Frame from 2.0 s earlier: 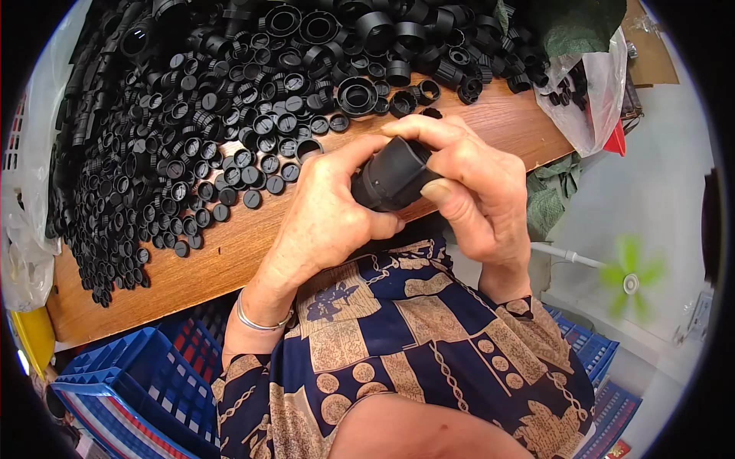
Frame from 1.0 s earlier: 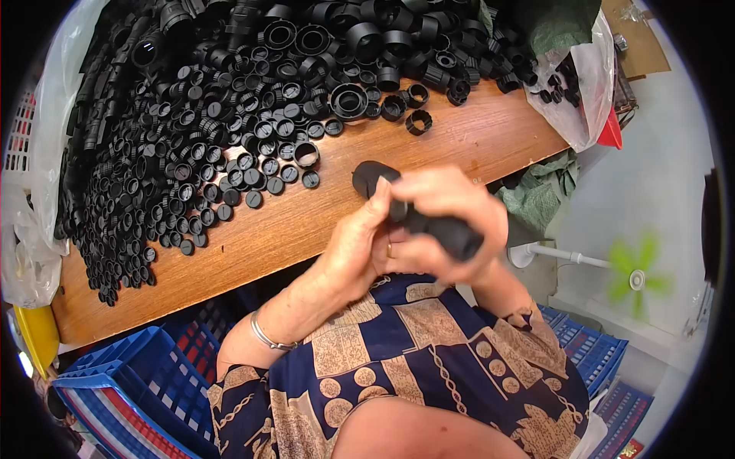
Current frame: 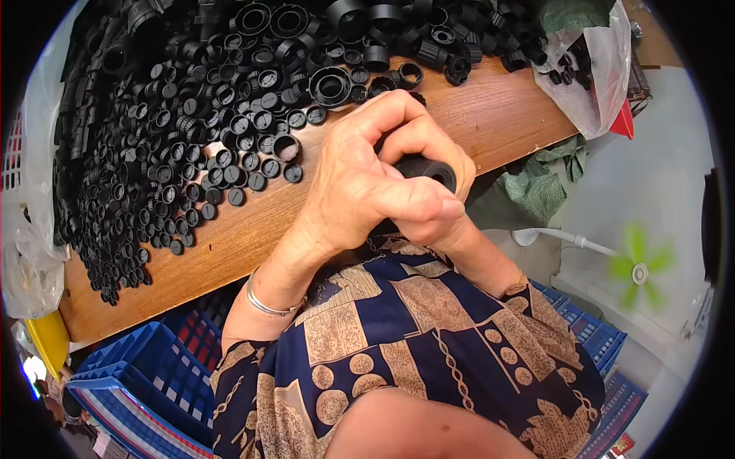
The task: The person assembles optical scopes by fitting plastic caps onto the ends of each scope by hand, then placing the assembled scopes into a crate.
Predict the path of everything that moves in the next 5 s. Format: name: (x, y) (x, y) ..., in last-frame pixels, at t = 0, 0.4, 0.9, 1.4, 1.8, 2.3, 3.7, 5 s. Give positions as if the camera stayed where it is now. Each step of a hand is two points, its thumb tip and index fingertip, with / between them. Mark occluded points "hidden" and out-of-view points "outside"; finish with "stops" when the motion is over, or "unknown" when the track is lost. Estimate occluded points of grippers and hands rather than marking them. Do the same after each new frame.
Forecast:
black plastic scope: (423, 174) (411, 174) (399, 163) (381, 181) (367, 187) (86, 276) hidden hidden
left hand: (447, 193)/(426, 153) (249, 142)/(310, 103) (292, 184)/(308, 162) (379, 241)/(365, 186) (375, 235)/(356, 186) (125, 341)/(111, 250) (107, 69)/(89, 63) (108, 44)/(82, 52)
right hand: (374, 183)/(387, 173) (391, 154)/(397, 151) (399, 126)/(400, 131) (469, 88)/(394, 105) (435, 103)/(382, 116) (405, 108)/(383, 114) (330, 132)/(323, 145) (325, 148)/(317, 159)

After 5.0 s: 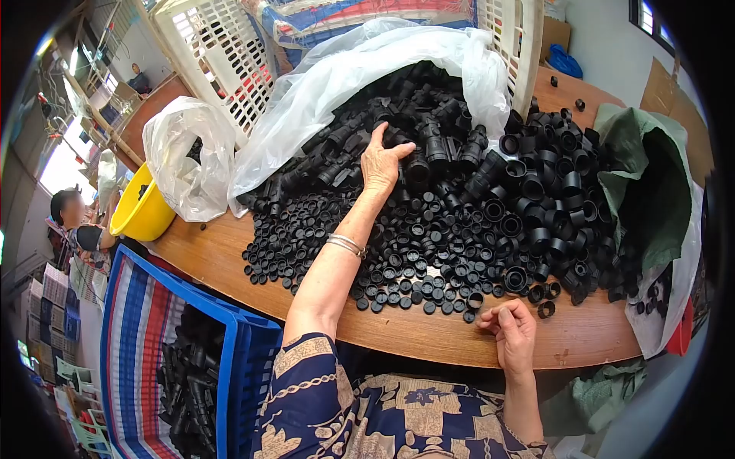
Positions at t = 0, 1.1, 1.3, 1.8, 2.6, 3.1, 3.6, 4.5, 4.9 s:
black plastic scope: (396, 139) (495, 312) (512, 300) (498, 301) (477, 315) (480, 322) (485, 331) (485, 337) (489, 328)
left hand: (410, 146)/(384, 125) (453, 334)/(495, 288) (459, 323)/(493, 274) (487, 337)/(494, 289) (462, 342)/(489, 314) (465, 347)/(491, 327) (470, 353)/(494, 338) (479, 354)/(496, 338) (487, 358)/(496, 329)
right hand: (505, 309)/(495, 313) (529, 310)/(518, 276) (547, 308)/(541, 273) (489, 339)/(526, 319) (506, 304)/(494, 276) (503, 310)/(498, 278) (507, 319)/(501, 290) (519, 323)/(525, 308) (537, 314)/(555, 300)

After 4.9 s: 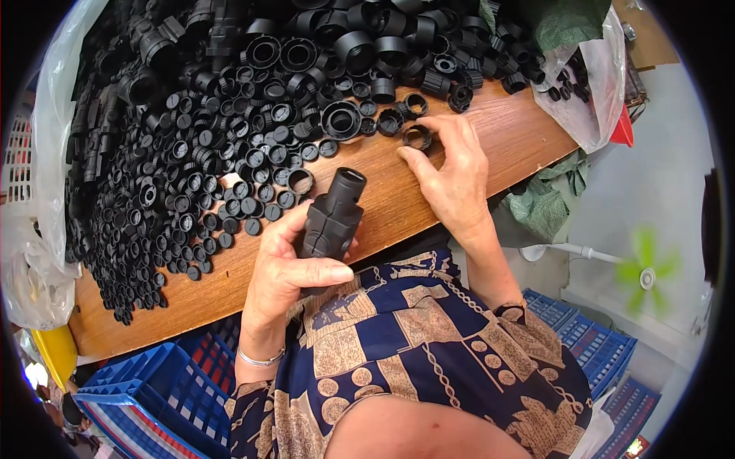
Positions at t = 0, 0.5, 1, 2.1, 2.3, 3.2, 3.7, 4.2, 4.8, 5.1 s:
black plastic scope: (331, 225) (338, 239) (343, 246) (329, 234) (328, 231) (305, 236) (312, 236) (421, 164) (392, 182) (392, 174)
ribbed black sleeve ring: (417, 139) (383, 206) (376, 227) (335, 209) (333, 207) (299, 195) (289, 179) (366, 177) hidden hidden
ribbed black sleeve ring: (389, 122) (389, 122) (389, 122) (388, 128) (403, 129) stops
black end cap ring: hidden hidden hidden hidden hidden (389, 156) (359, 198) (359, 198) (352, 201) (350, 200)
left hand: (352, 275)/(346, 214) (340, 280)/(326, 227) (355, 275)/(341, 216) (364, 282)/(326, 179) (363, 279)/(323, 178) (306, 262)/(296, 169) (302, 268)/(294, 166) (361, 226)/(341, 166) (352, 209)/(346, 163) (353, 213)/(347, 174)
right hand: (407, 152)/(425, 122) (379, 239)/(362, 192) (386, 242)/(373, 205) (395, 147)/(400, 140) (415, 146)/(420, 134) (394, 170)/(390, 155) (361, 292)/(368, 250) (414, 189)/(446, 133) (385, 204)/(396, 154) (390, 196)/(400, 146)

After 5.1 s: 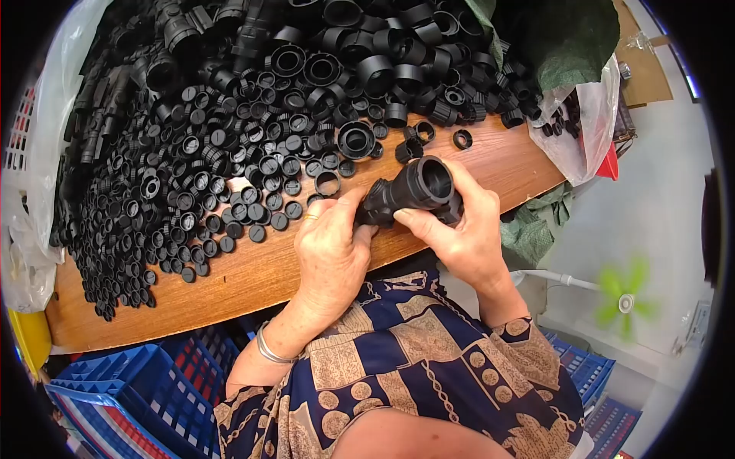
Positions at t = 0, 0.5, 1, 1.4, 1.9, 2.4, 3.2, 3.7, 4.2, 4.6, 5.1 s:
black plastic scope: (404, 195) (407, 205) (399, 208) (412, 196) (399, 202) (410, 193) (404, 195) (415, 191) (402, 211) (410, 199) (418, 206)
left hand: (360, 229)/(361, 191) (357, 226)/(357, 189) (365, 228)/(360, 192) (447, 215)/(440, 174) (424, 216)/(430, 171) (363, 234)/(360, 198) (369, 228)/(360, 202) (437, 208)/(445, 174) (427, 221)/(427, 188) (437, 213)/(431, 177) (422, 193)/(434, 156)
right hand: (404, 216)/(416, 170) (405, 224)/(421, 179) (394, 232)/(401, 186) (402, 224)/(411, 185) (397, 225)/(404, 189) (408, 210)/(413, 180) (399, 216)/(409, 186) (412, 222)/(416, 188) (388, 226)/(404, 196) (396, 221)/(408, 184) (394, 224)/(400, 187)

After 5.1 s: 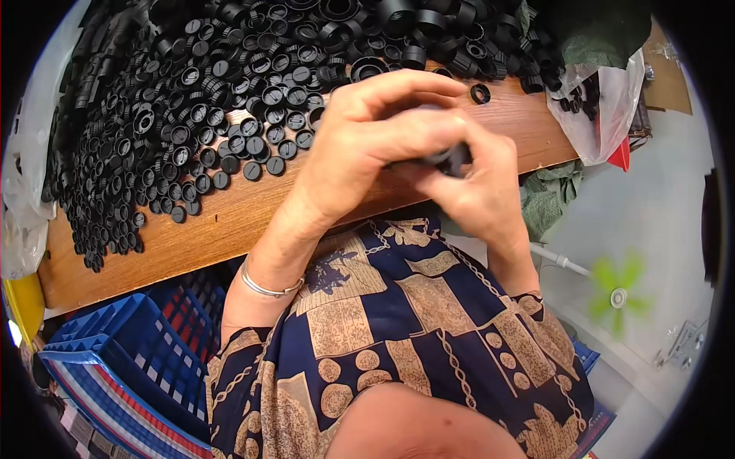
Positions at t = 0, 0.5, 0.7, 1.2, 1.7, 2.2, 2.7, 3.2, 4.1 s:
black plastic scope: (436, 143) (429, 143) (444, 150) (422, 130) (428, 125) (340, 128) (325, 176) (254, 156) (269, 144)
ribbed black sleeve ring: hidden hidden hidden hidden hidden (315, 68) (347, 140) (251, 105) (265, 93)
black end cap ring: hidden hidden hidden hidden hidden (308, 47) (358, 119) (252, 85) (263, 72)
left hand: (446, 123)/(458, 93) (454, 148)/(459, 129) (467, 153)/(468, 126) (371, 164)/(386, 95) (382, 155)/(385, 105) (360, 141)/(338, 50) (332, 252)/(373, 154) (208, 151)/(285, 95) (210, 107)/(278, 87)
right hand: (407, 162)/(417, 123) (406, 168)/(420, 130) (417, 175)/(429, 139) (416, 150)/(429, 119) (424, 143)/(429, 107) (344, 162)/(362, 127) (378, 121)/(341, 98) (360, 133)/(355, 116) (365, 114)/(369, 108)

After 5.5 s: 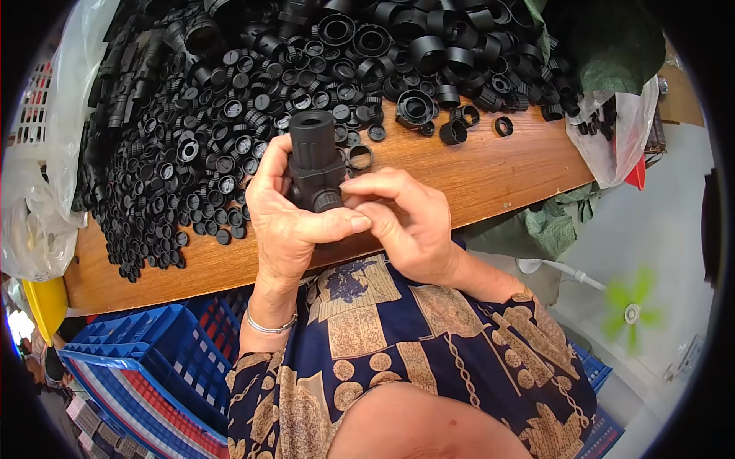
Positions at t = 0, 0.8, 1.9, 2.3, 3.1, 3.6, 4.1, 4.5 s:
black plastic scope: (318, 178) (379, 225) (388, 227) (350, 215) (377, 211) (386, 228) (400, 248) (415, 229)
ribbed black sleeve ring: (312, 142) (320, 252) (374, 258) (391, 260) hidden hidden (383, 276) (428, 284)
black end cap ring: (311, 120) (304, 256) (375, 266) (398, 269) hidden hidden (377, 285) (431, 297)
small round black cap: (327, 202) (364, 231) hidden hidden hidden hidden hidden (415, 237)
black lens hood: hidden hidden (426, 157) (407, 153) (396, 190) (411, 218) (431, 206) (405, 165)
left hand: (367, 215)/(321, 139) (324, 218)/(364, 164) (427, 284)/(397, 167) (361, 267)/(376, 148) (425, 253)/(405, 169) (421, 284)/(427, 189) (426, 258)/(431, 201) (393, 190)/(423, 194)
right hand: (355, 210)/(347, 190) (444, 234)/(407, 185) (429, 153)/(406, 119) (435, 171)/(381, 112) (410, 210)/(377, 159) (404, 252)/(381, 186) (445, 211)/(411, 160) (403, 322)/(418, 255)

